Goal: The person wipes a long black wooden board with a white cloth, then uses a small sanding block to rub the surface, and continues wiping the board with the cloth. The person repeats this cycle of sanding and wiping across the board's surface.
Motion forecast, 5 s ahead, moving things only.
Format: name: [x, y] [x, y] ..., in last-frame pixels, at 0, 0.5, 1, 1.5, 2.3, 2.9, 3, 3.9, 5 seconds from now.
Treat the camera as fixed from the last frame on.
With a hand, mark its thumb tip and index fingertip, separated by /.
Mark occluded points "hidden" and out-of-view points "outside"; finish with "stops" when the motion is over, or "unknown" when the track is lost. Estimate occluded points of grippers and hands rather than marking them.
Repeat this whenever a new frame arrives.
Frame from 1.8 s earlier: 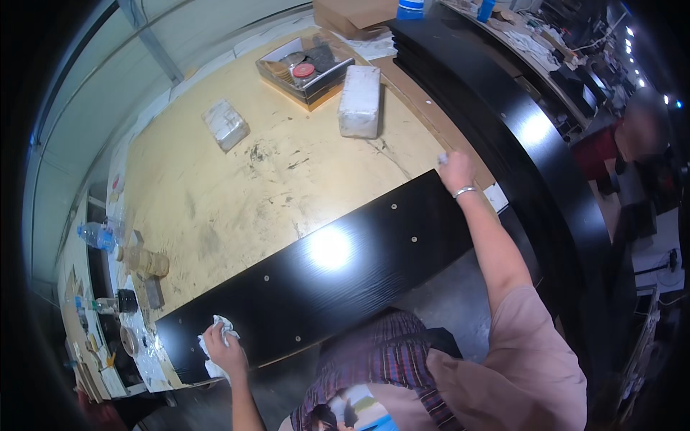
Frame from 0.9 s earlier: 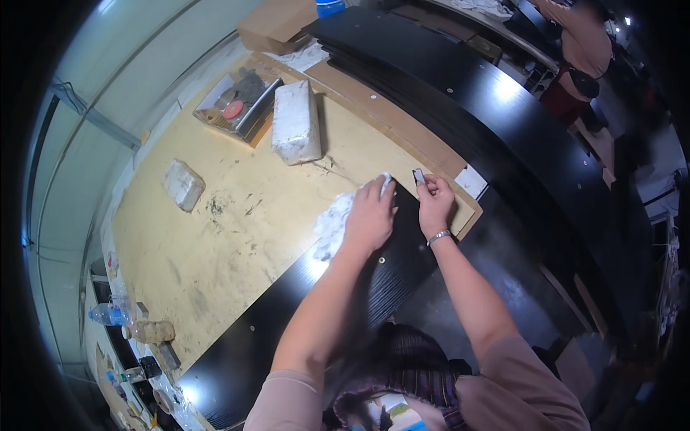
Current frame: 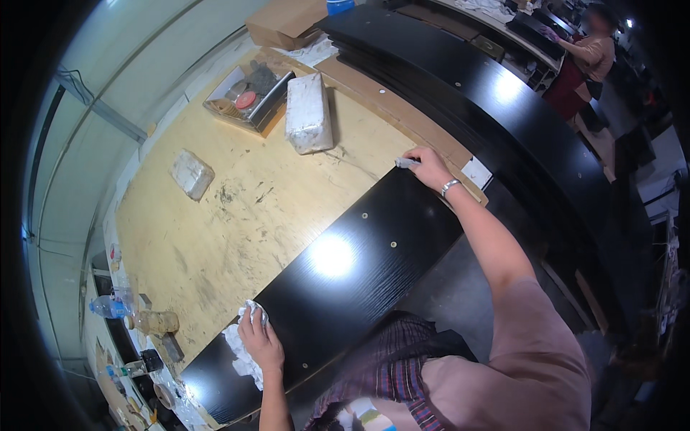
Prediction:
crumpled white cloth: [245, 345] [244, 346] [243, 342] [242, 342] [243, 342] [242, 341] [242, 341] [245, 340] [194, 371]
small grey and black sanding block: [406, 164] [405, 168] [478, 222] [472, 229] [478, 226] [474, 233] [473, 232] [466, 234] [363, 326]
left hand: [267, 326]/[259, 312] [263, 327]/[255, 313] [262, 326]/[253, 311] [261, 325]/[252, 310] [260, 325]/[252, 311] [260, 325]/[251, 310] [260, 325]/[251, 310] [262, 323]/[253, 309] [205, 367]/[196, 357]
right hand: [410, 164]/[405, 159] [411, 170]/[405, 165] [476, 227]/[478, 215] [467, 237]/[470, 226] [474, 230]/[478, 220] [473, 233]/[473, 226] [473, 234]/[472, 224] [464, 237]/[467, 228] [362, 330]/[365, 322]

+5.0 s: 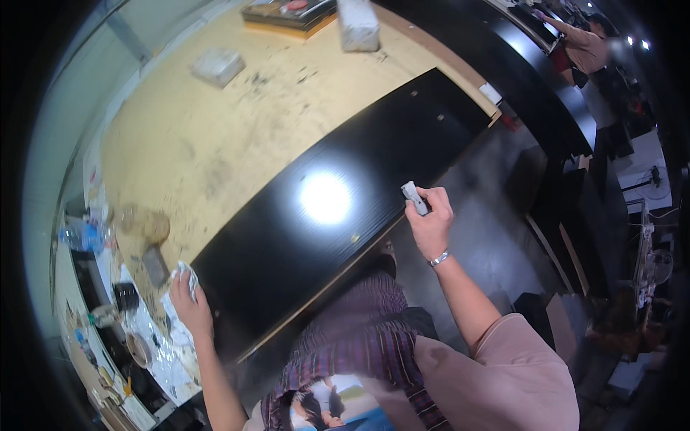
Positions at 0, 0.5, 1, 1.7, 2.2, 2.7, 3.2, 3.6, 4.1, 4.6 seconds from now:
crumpled white cloth: [181, 293] [170, 301] [172, 304] [173, 306] [171, 302] [204, 307] [227, 305] [237, 331] [301, 265] [397, 218]
small grey and black sanding block: [414, 197] [330, 277] [221, 379] [318, 296] [377, 233] [312, 245] [165, 326] [161, 322] stops
left hand: [196, 288]/[187, 272] [187, 271]/[182, 260] [188, 270]/[182, 259] [188, 271]/[182, 261] [187, 273]/[180, 262] [253, 292]/[236, 274] [176, 332]/[164, 327] [173, 327]/[160, 321] [182, 327]/[173, 317] [211, 302]/[209, 291]
right hand: [412, 203]/[417, 192] [331, 278]/[337, 269] [236, 382]/[229, 375] [321, 297]/[324, 292] [377, 237]/[382, 230] [320, 246]/[320, 231] [245, 306]/[222, 276] [254, 349]/[229, 338] [296, 285]/[272, 273] [393, 240]/[377, 223]

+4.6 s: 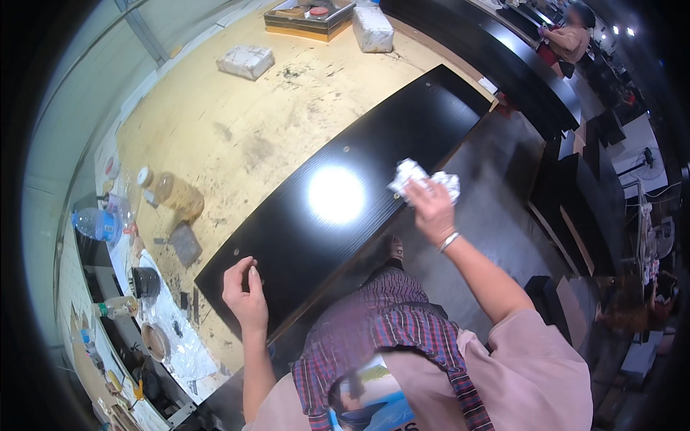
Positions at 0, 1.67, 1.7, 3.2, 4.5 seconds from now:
crumpled white cloth: [423, 183] [495, 93] [489, 90] [470, 95] [240, 359]
left hand: [251, 270]/[249, 259] [303, 214]/[299, 200] [303, 215]/[298, 201] [305, 214]/[298, 202] [255, 362]/[238, 366]
right hand: [420, 203]/[406, 188] [495, 101]/[488, 91] [490, 97]/[483, 86] [466, 102]/[455, 91] [405, 197]/[386, 168]

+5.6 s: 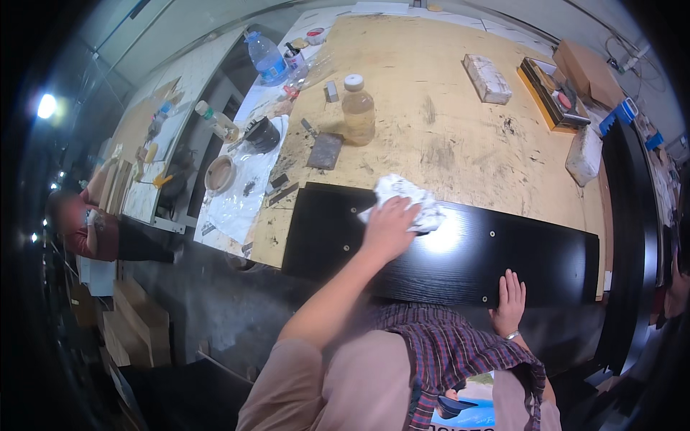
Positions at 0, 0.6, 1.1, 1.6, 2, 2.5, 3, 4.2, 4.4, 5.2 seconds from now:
long black wooden board: [471, 259] [478, 261] [478, 263] [470, 227] [460, 229] [456, 238] [459, 253] stops
crumpled white cloth: [404, 205] [338, 271] [252, 257] [254, 273] [251, 281] [425, 234] [428, 237] [475, 222] [495, 263] [243, 282]
left hand: [410, 230]/[415, 205] [328, 292]/[336, 275] [249, 266]/[243, 260] [253, 281]/[248, 275] [250, 288]/[245, 281] [426, 259]/[426, 240] [438, 270]/[446, 244] [475, 251]/[489, 233] [479, 281]/[499, 267] [251, 294]/[244, 284]
right hand: [494, 303]/[503, 276] [506, 296]/[504, 275] [516, 305]/[512, 282] [549, 226]/[557, 227] [523, 214]/[530, 216] [498, 207]/[510, 213] [551, 212]/[557, 202] [588, 252]/[598, 258] stops

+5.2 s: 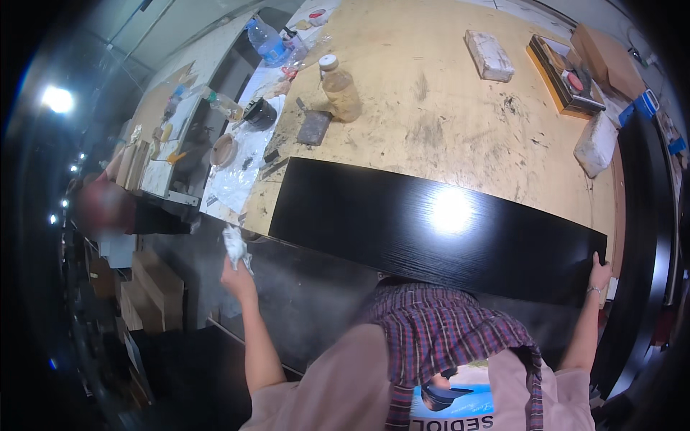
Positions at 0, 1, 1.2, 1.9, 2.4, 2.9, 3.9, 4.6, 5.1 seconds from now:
crumpled white cloth: [236, 248] [609, 270] [528, 231] [491, 258] [469, 198] [477, 200] [443, 157] [443, 157] [429, 161]
small grey and black sanding block: [271, 157] [271, 157] [271, 157] hidden hidden hidden [275, 161] [496, 219] [501, 223]
left hand: [242, 259]/[237, 249] [346, 202]/[347, 189] [343, 200]/[344, 186] [338, 198]/[339, 185] [451, 233]/[461, 195] [455, 220]/[468, 197] [272, 173]/[263, 160] [464, 213]/[460, 176] [415, 157]/[412, 150]
right hand: [594, 254]/[606, 262] [606, 269]/[611, 262] [510, 250]/[511, 230] [488, 279]/[488, 261] [477, 287]/[500, 255] [486, 313]/[487, 287] [497, 299]/[493, 291] [495, 220]/[494, 211] [504, 223]/[498, 212]

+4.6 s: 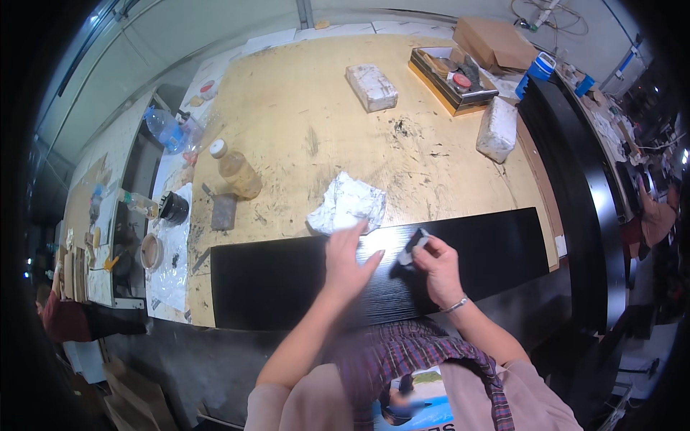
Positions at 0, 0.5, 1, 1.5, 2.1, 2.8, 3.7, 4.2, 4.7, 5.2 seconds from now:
crumpled white cloth: [347, 206] [333, 218] [257, 350] [231, 350] [230, 348] [229, 315] [339, 266] stops
small grey and black sanding block: [414, 248] [420, 247] [240, 245] [238, 242] [240, 246] [332, 234] [538, 206] [544, 211] [546, 260] [547, 274]
left hand: [382, 253]/[367, 221] [320, 217]/[316, 212] [245, 349]/[257, 335] [220, 346]/[231, 336] [218, 341]/[229, 331] [212, 303]/[218, 289] [341, 281]/[333, 254] [332, 281]/[325, 251] [333, 280]/[324, 252] [330, 277]/[319, 249]
right hand: [413, 249]/[410, 241] [425, 246]/[416, 238] [255, 245]/[259, 234] [254, 242]/[256, 238] [258, 246]/[261, 243] [337, 233]/[344, 233] [535, 207]/[538, 206] [540, 213]/[541, 208] [540, 260]/[539, 257] [542, 276]/[543, 272]

